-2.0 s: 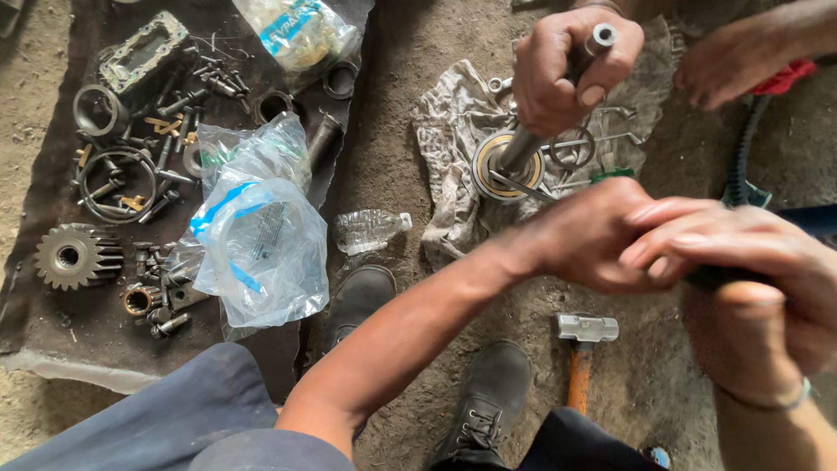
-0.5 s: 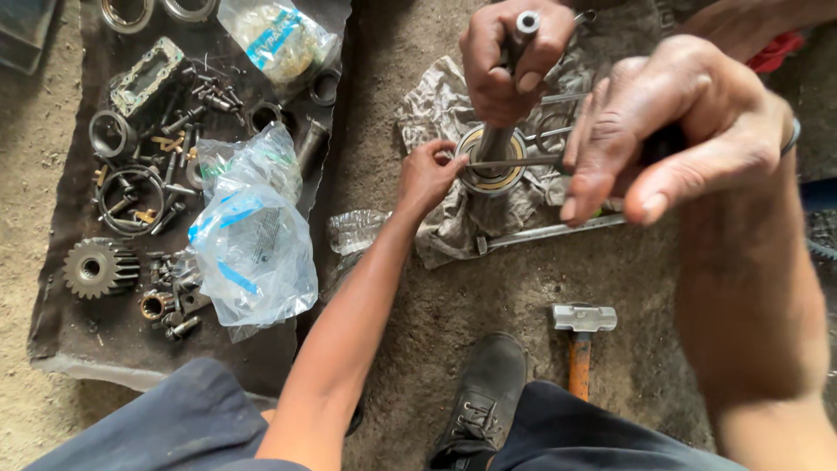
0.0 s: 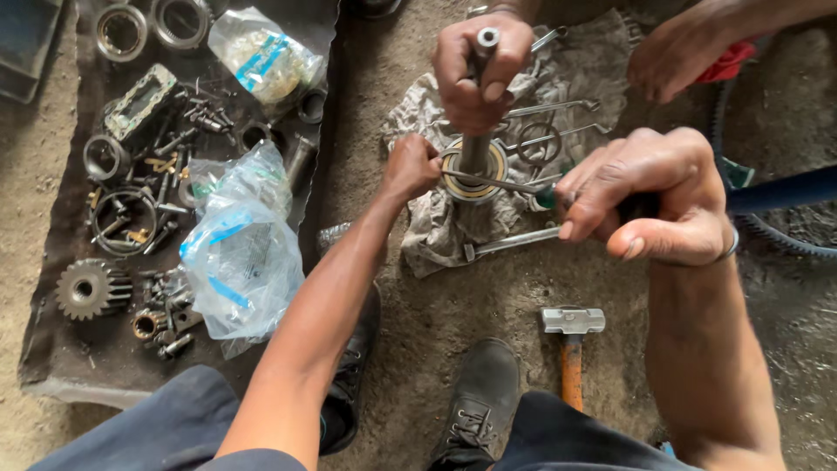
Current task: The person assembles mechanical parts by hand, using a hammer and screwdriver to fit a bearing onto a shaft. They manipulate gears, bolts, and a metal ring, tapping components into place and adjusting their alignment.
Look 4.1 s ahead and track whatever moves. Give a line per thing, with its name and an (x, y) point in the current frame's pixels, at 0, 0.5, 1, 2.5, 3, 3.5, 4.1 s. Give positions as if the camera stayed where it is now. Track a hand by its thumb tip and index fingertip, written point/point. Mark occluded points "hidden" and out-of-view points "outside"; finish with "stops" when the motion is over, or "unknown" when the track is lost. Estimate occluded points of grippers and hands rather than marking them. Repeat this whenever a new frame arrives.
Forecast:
long green-handled screwdriver: (534, 190) (629, 238) (654, 214) (416, 266) (374, 251) (360, 261) (388, 266)
steel half-ring retainer: (445, 160) (438, 173) (431, 188) (431, 216) stops
left hand: (430, 158)/(433, 161) (426, 187)/(427, 195) (446, 186)/(436, 167) (424, 254)/(436, 252) (311, 280)/(328, 251) (338, 271)/(333, 265) (368, 277)/(356, 271)
right hand: (632, 251)/(588, 225) outside/(784, 279) outside/(804, 266) (303, 404)/(327, 374) (277, 330)/(273, 310) outside/(116, 443) (221, 415)/(216, 369)

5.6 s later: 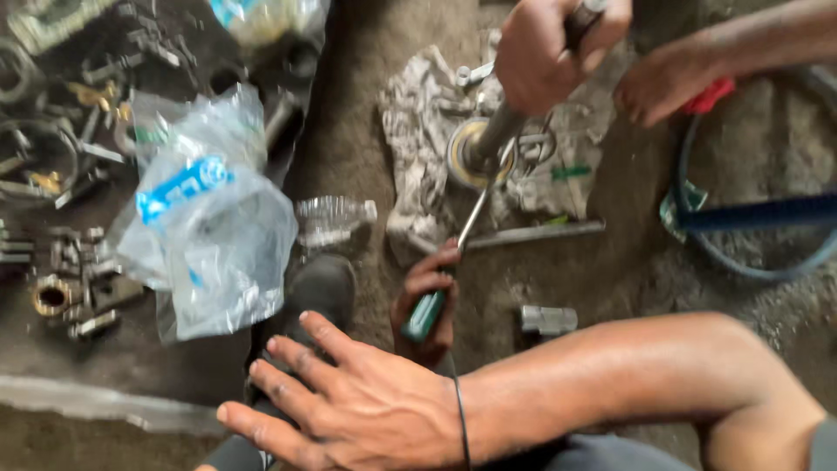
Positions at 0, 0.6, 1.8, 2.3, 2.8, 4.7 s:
long green-handled screwdriver: (460, 245) (553, 191) hidden hidden hidden (679, 246)
left hand: (455, 298)/(444, 287) (526, 277)/(526, 250) (483, 158)/(480, 128) (495, 149)/(503, 110) (485, 153)/(491, 123) (515, 63)/(521, 51)
right hand: (308, 455)/(253, 397) (504, 378)/(477, 282) unknown

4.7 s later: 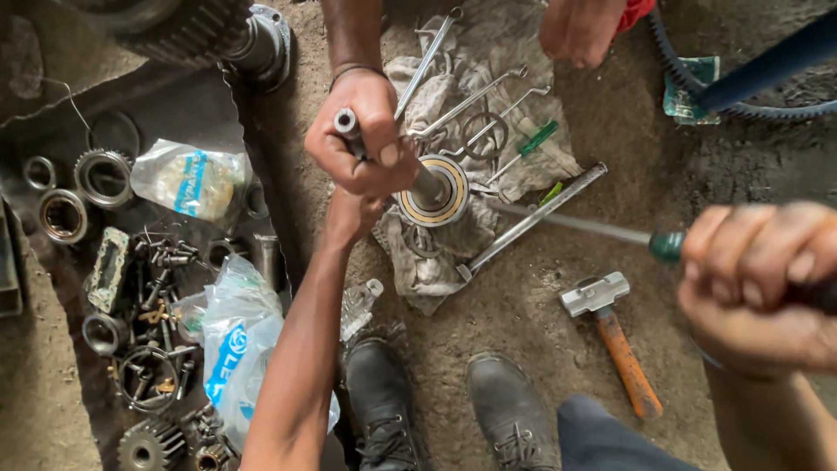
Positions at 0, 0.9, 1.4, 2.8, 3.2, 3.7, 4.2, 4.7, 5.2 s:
long green-handled screwdriver: (628, 234) (518, 103) stops
roller bearing with brass cage: (433, 191) (435, 189) (435, 188) (438, 191) (412, 151) (413, 166) (394, 145) (325, 122) (304, 149)
left hand: (384, 136)/(384, 121) (405, 187)/(412, 188) (411, 187)/(419, 192) (420, 164)/(425, 182) (383, 131)/(395, 150) (379, 143)/(391, 162) (356, 115)/(373, 138) (200, 70)/(278, 87) (208, 99)/(250, 87)
right hand: (734, 260)/(727, 263) (454, 176)/(459, 186) (455, 176)/(461, 183) (457, 170)/(457, 182) (437, 127)/(440, 145) (442, 137)/(442, 152) (432, 115)/(430, 131) (405, 55)/(394, 74) (354, 122)/(359, 90)

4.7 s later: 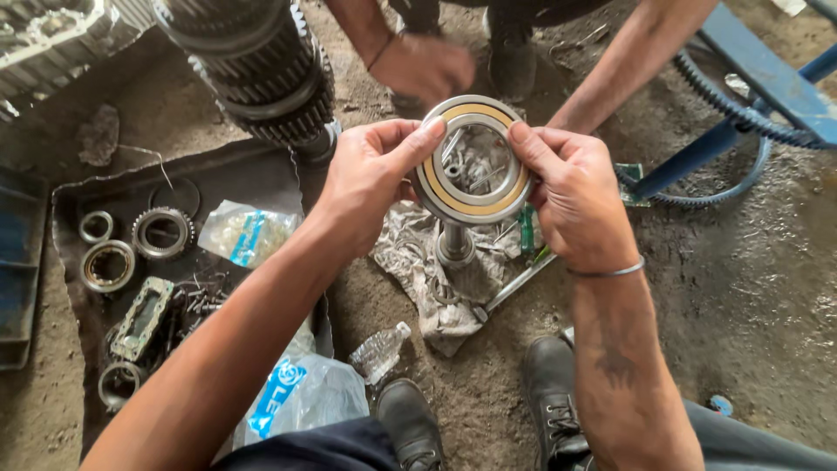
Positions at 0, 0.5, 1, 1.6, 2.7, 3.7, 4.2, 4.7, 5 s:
roller bearing with brass cage: (473, 160) (474, 167) (471, 140) (515, 148) (452, 213) (456, 245) stops
flat steel ring: hidden hidden (619, 123) hidden hidden hidden hidden (526, 154) (481, 155)
left hand: (436, 128)/(446, 143) (464, 135)/(448, 139) (467, 143)/(446, 112) (488, 203)/(512, 177) (418, 208)/(429, 211) (431, 241)/(436, 237) (432, 245)/(433, 239) (402, 175)/(402, 169) (413, 131)/(424, 140)
right hand: (518, 131)/(502, 142) (497, 157)/(490, 146) (630, 105)/(608, 90) (576, 139)/(547, 114) (481, 197)/(471, 189) (479, 238)/(473, 222) (481, 238)/(480, 226) (547, 135)/(536, 127) (514, 122)/(497, 116)

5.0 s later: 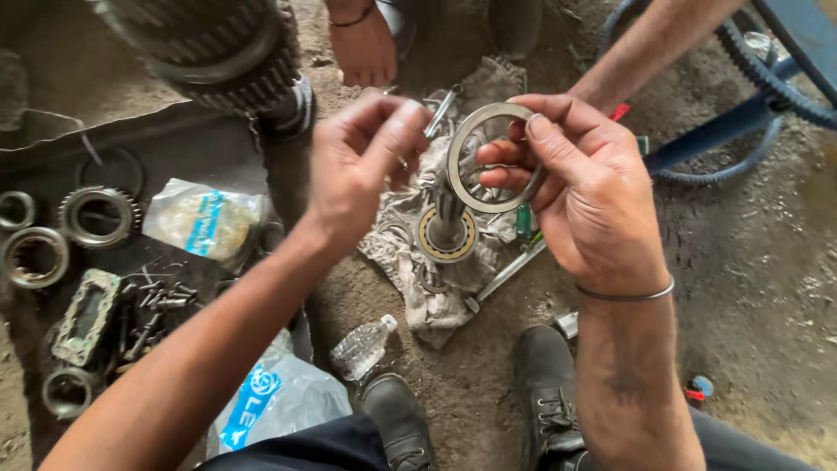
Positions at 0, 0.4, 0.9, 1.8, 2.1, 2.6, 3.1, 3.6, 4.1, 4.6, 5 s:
flat steel ring: (497, 157) (497, 169) (530, 174) (458, 181) (449, 225) (447, 232) stops
left hand: (406, 119)/(419, 128) (442, 163)/(446, 160) (460, 198)/(471, 190) (426, 150)/(431, 152) (429, 205)/(430, 206) (423, 220)/(422, 220) (427, 224)/(409, 216) (425, 229)/(423, 230) (426, 226)/(423, 231) (423, 230)/(421, 236) (392, 237)/(384, 238)
right hand: (546, 117)/(521, 105) (539, 131)/(516, 119) (572, 151)/(583, 139) (493, 158)/(484, 158) (472, 202)/(467, 202) (475, 215)/(476, 208) (469, 224)/(477, 212) (469, 229)/(475, 220) (466, 230)/(468, 221) (468, 232)/(471, 221) (460, 270)/(464, 266)

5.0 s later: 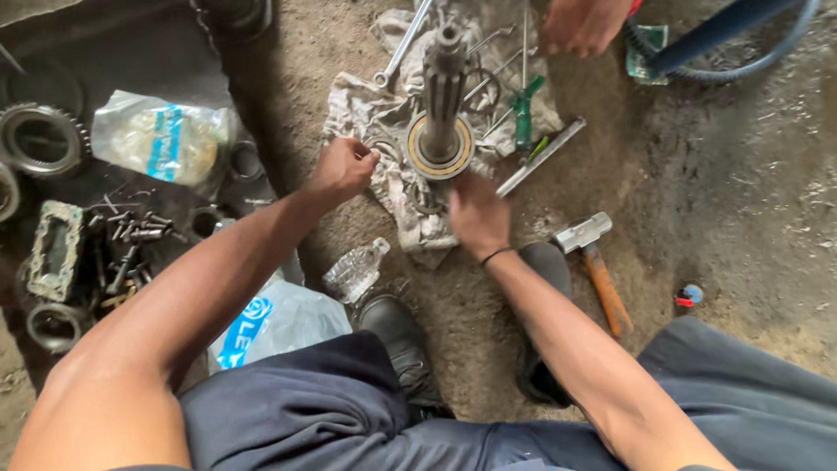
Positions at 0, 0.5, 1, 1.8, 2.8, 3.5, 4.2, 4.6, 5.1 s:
splined steel shaft: (443, 94) (443, 94) (443, 94) (443, 94) (443, 94) (464, 100) (456, 89) (454, 85) (462, 95)
steel half-ring retainer: (426, 201) (428, 197) (414, 193) (477, 169) (468, 139) hidden hidden hidden hidden
left hand: (379, 156)/(371, 159) (376, 177)/(368, 183) (396, 186)/(395, 186) (443, 223)/(449, 200) (403, 184)/(396, 150) (500, 34)/(482, 59) (477, 22)/(482, 46) (478, 24)/(478, 51) (478, 47)/(469, 68)
right hand: (454, 190)/(460, 186) (425, 221)/(431, 216) (432, 205)/(431, 204) (480, 162)/(474, 163) (470, 141)/(471, 130) (458, 165)/(468, 135) (455, 163)/(466, 128) (459, 165)/(468, 129) (466, 169)/(482, 129)

